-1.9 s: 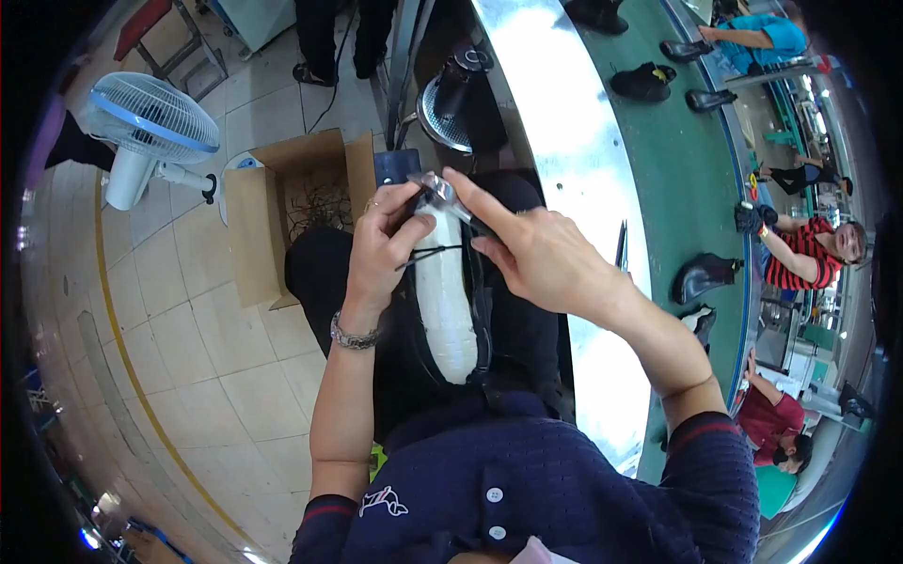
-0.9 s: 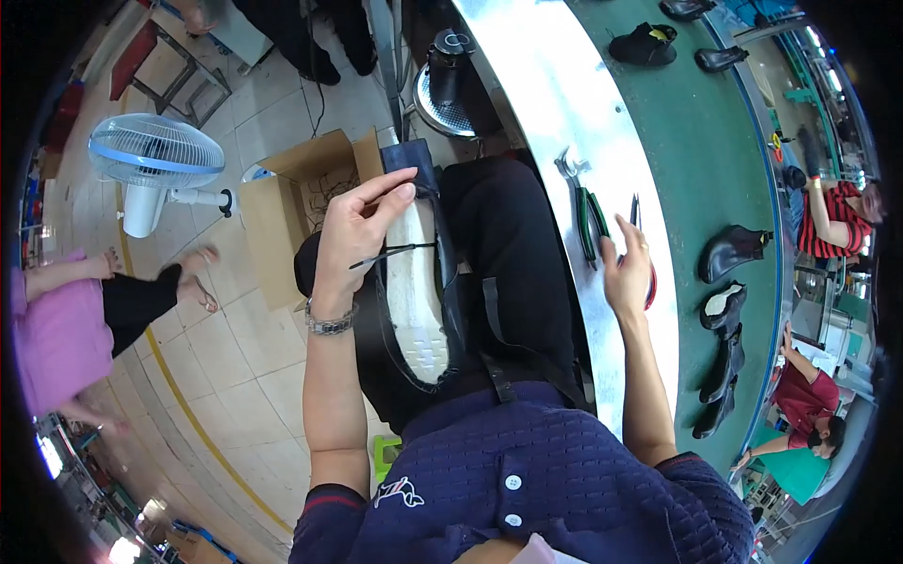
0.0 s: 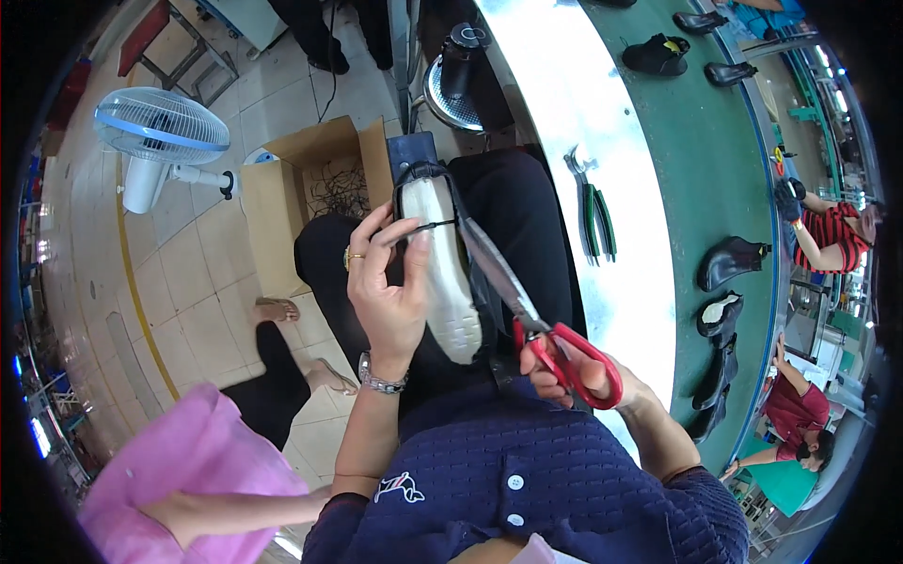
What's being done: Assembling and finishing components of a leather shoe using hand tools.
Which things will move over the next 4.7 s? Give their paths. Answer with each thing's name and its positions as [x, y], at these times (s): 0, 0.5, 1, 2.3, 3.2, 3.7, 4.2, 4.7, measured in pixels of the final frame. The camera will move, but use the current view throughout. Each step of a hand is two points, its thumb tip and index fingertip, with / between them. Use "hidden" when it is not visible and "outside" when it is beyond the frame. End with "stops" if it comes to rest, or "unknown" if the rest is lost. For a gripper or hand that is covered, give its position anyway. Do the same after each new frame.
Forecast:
black leather boot with white insole: [444, 268] [446, 258] [454, 254] [530, 174] [506, 176] [512, 180] [506, 175] [499, 173]
green-handled lasting pliers: [590, 204] [590, 204] [590, 204] [591, 228] [574, 193] [564, 211] [612, 129] [574, 165]
red-handled scissors: [536, 324] [503, 313] [641, 218] [657, 183] stops
black zip tie: [426, 227] [434, 226] [365, 254] hidden hidden hidden hidden hidden
left hand: [429, 237]/[415, 219] [415, 233]/[413, 228] [319, 268]/[312, 263] [530, 145]/[530, 131] [511, 218]/[504, 120] [512, 225]/[518, 156] [516, 213]/[516, 162] [513, 209]/[514, 158]
right hand: [605, 373]/[521, 369] [498, 345]/[515, 371] [626, 243]/[645, 239] [595, 248]/[581, 206] [572, 214]/[551, 161] [560, 241]/[565, 186] [588, 177]/[599, 110] [570, 185]/[571, 120]

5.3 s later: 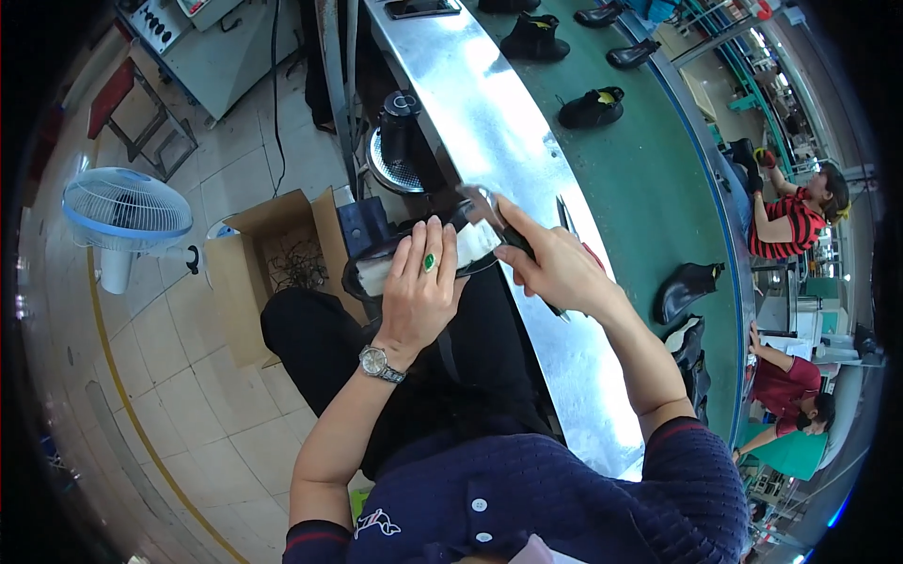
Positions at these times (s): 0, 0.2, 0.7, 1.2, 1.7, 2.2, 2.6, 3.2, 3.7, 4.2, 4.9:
black leather boot with white insole: [435, 252] [436, 250] [430, 254] [432, 251] [436, 246] [434, 252] [432, 249] [428, 248] [426, 244] [395, 331] [383, 334]
green-handled lasting pliers: [505, 233] [503, 227] [502, 214] [495, 233] [476, 239] [461, 247] [455, 244] [437, 244] [421, 259] [439, 308] [412, 358]
left hand: [457, 274]/[450, 228] [459, 276]/[453, 230] [459, 276]/[450, 229] [456, 274]/[447, 233] [454, 276]/[441, 227] [421, 280]/[417, 237] [418, 275]/[418, 248] [396, 292]/[375, 239] [397, 291]/[376, 242] [383, 354]/[325, 296] [355, 363]/[355, 361]
right hand: [501, 257]/[497, 206] [498, 247]/[497, 201] [496, 252]/[490, 191] [497, 255]/[492, 193] [484, 261]/[477, 199] [472, 269]/[455, 201] [464, 268]/[448, 198] [450, 271]/[433, 196] [435, 271]/[417, 205] [445, 328]/[431, 271] [440, 384]/[396, 335]

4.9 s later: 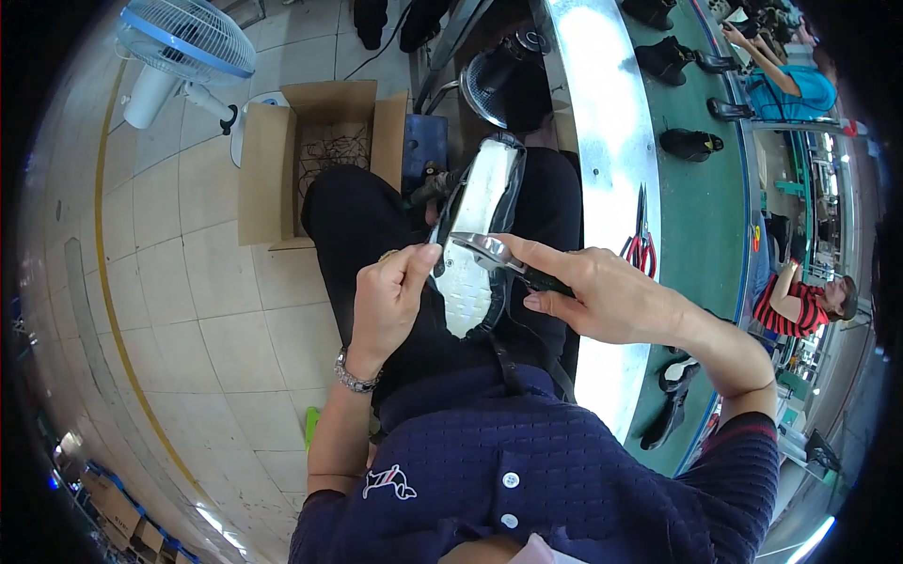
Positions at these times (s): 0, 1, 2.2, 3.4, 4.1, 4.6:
green-handled lasting pliers: [515, 265] [507, 266] [500, 166] [498, 221] [528, 275] [517, 271]
left hand: [437, 255]/[429, 255] [489, 297]/[446, 232] [478, 228]/[461, 190] [481, 253]/[457, 193] [409, 248]/[457, 236] [459, 255]/[451, 207]
right hand: [537, 301]/[505, 236] [539, 290]/[490, 240] [519, 198]/[474, 118] [511, 250]/[478, 183] [547, 289]/[484, 275] [564, 256]/[470, 276]

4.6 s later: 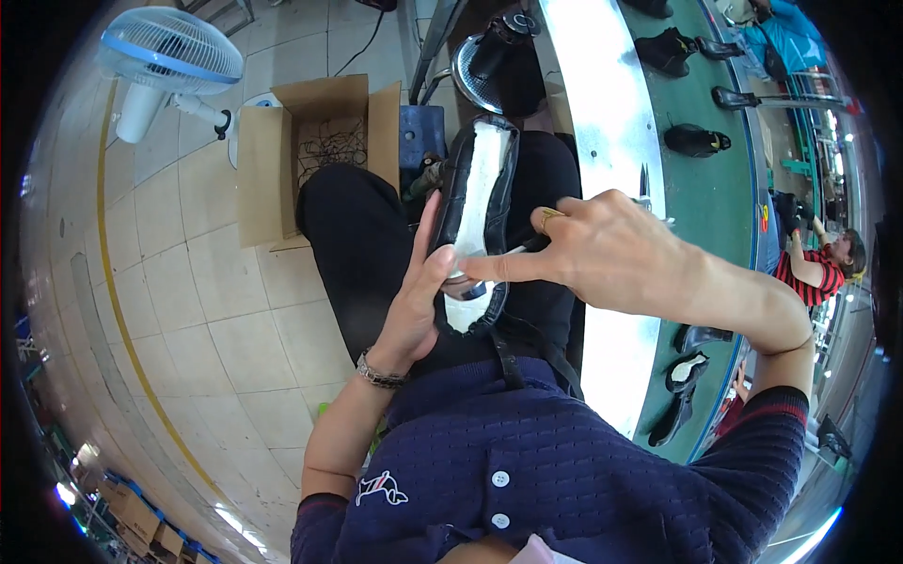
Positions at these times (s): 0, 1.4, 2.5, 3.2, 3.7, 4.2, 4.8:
black leather boot with white insole: [478, 223] [470, 225] [483, 228] [483, 230] [505, 217] [602, 202] [722, 256]
green-handled lasting pliers: [508, 261] [471, 289] [485, 318] [614, 218] [607, 212] [626, 220] [626, 220]
left hand: [448, 246]/[440, 196] [471, 291]/[437, 200] [484, 322]/[483, 297] [495, 249]/[463, 181] [499, 291]/[442, 161] [582, 279]/[540, 170] [571, 282]/[573, 210]
right hand: [559, 242]/[457, 269] [519, 283]/[437, 241] [519, 313]/[441, 295] [591, 242]/[623, 198] [602, 238]/[615, 211] [599, 302]/[605, 255] [699, 241]/[702, 245]

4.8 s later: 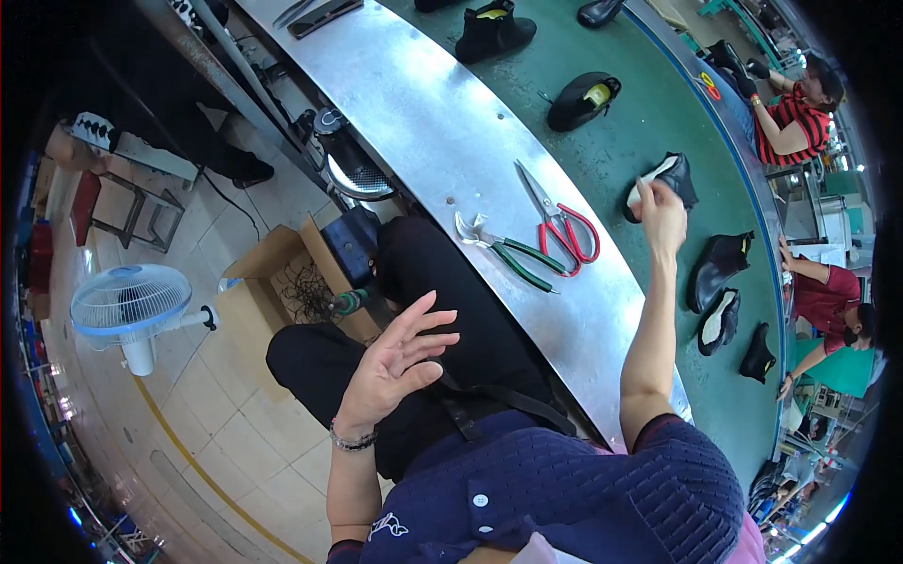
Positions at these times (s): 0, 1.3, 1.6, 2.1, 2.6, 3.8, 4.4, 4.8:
black leather boot with white insole: [663, 186] [665, 219] stops
black leather boot with white insole: [583, 102] [376, 332] [345, 376] [396, 348] [411, 344] [400, 339] [389, 349] [370, 363]
green-handled lasting pliers: [505, 251] [503, 241] [508, 242] [400, 321] [377, 317] [346, 297] [350, 305] [497, 213]
black zip tie: hidden hidden [302, 392] [340, 333] [345, 329] [349, 327] [343, 329] [334, 332]
left hand: [442, 373]/[430, 294] [407, 416]/[347, 342] [330, 402]/[330, 374] [355, 344]/[342, 315] [320, 296]/[324, 271] [317, 289]/[318, 263] [318, 304]/[319, 271] [321, 288]/[325, 271]
right hand: [636, 183]/[647, 181] [495, 249]/[499, 217] [511, 260]/[516, 231] [410, 350]/[391, 296] [372, 342]/[357, 295] [371, 305]/[323, 254] [390, 317]/[334, 273] [494, 243]/[504, 197]

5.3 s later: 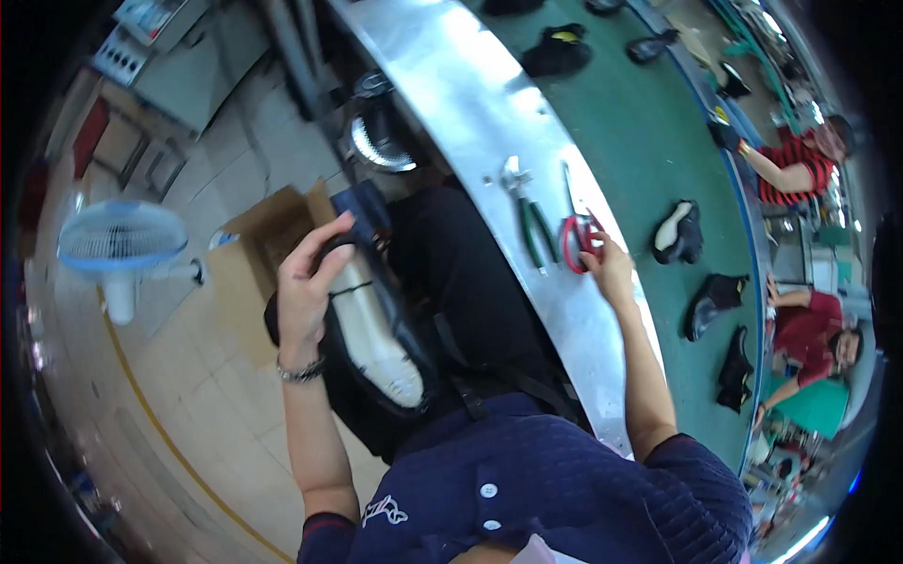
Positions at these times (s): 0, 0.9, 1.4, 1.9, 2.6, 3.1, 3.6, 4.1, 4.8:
black leather boot with white insole: [374, 324] [384, 319] [381, 325] [381, 325] [436, 230] [429, 220] [423, 219] [416, 231] [413, 232]
green-handled lasting pliers: [528, 211] [528, 211] [528, 211] [528, 211] [555, 206] [489, 245] [493, 227] [497, 231] [501, 176]
red-handled scissors: [581, 223] [436, 368] [561, 226] [565, 211] stops
black zip tie: [348, 289] [367, 281] [332, 300] [193, 284] hidden hidden hidden hidden hidden
left hand: [346, 248]/[346, 222] [354, 287]/[349, 284] [319, 296]/[321, 293] [181, 302]/[171, 297] [445, 243]/[426, 186] [417, 179]/[407, 180] [427, 171]/[413, 169] [443, 260]/[413, 180] [447, 251]/[429, 209]
right hand: [584, 258]/[597, 239] [442, 374]/[461, 406] [561, 251]/[583, 234] [544, 223]/[557, 200] [561, 185]/[538, 184] [494, 255]/[470, 226] [485, 234]/[467, 203] [484, 252]/[466, 194] [506, 209]/[481, 148]

